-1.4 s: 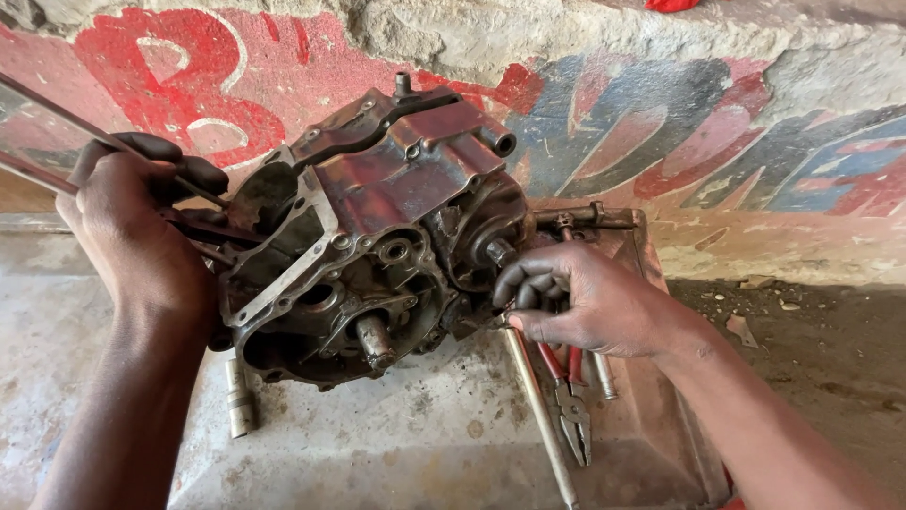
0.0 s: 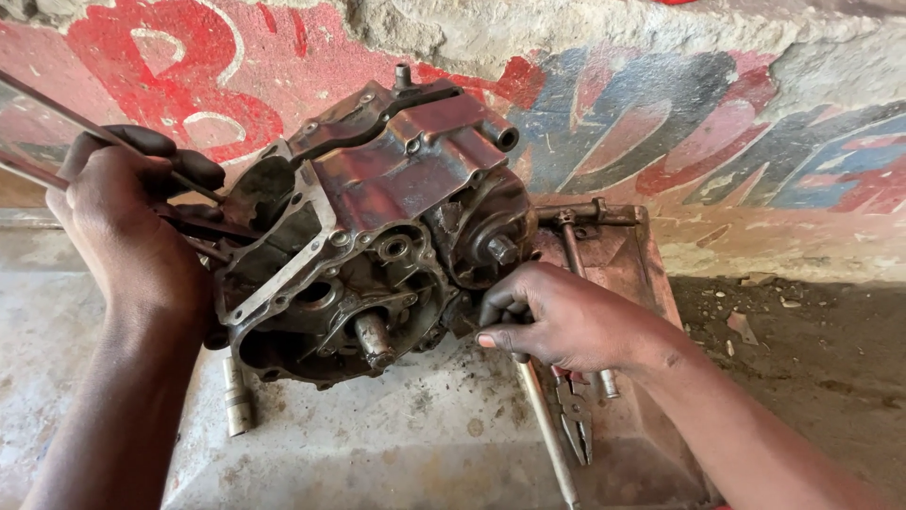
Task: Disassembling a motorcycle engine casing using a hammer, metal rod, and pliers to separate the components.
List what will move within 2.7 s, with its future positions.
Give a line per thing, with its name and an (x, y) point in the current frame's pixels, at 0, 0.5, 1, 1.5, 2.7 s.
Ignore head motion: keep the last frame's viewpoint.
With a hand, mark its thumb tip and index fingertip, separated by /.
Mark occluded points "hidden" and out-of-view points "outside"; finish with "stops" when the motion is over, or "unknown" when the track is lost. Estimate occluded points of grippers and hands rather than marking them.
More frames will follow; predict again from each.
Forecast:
left hand: (148, 168)/(159, 161) (149, 163)/(161, 158) (159, 158)/(168, 152) (156, 159)/(168, 153) (177, 173)/(181, 152)
right hand: (474, 341)/(486, 341) (467, 354)/(481, 352) (486, 340)/(494, 343) (554, 291)/(521, 299) (517, 247)/(524, 140)

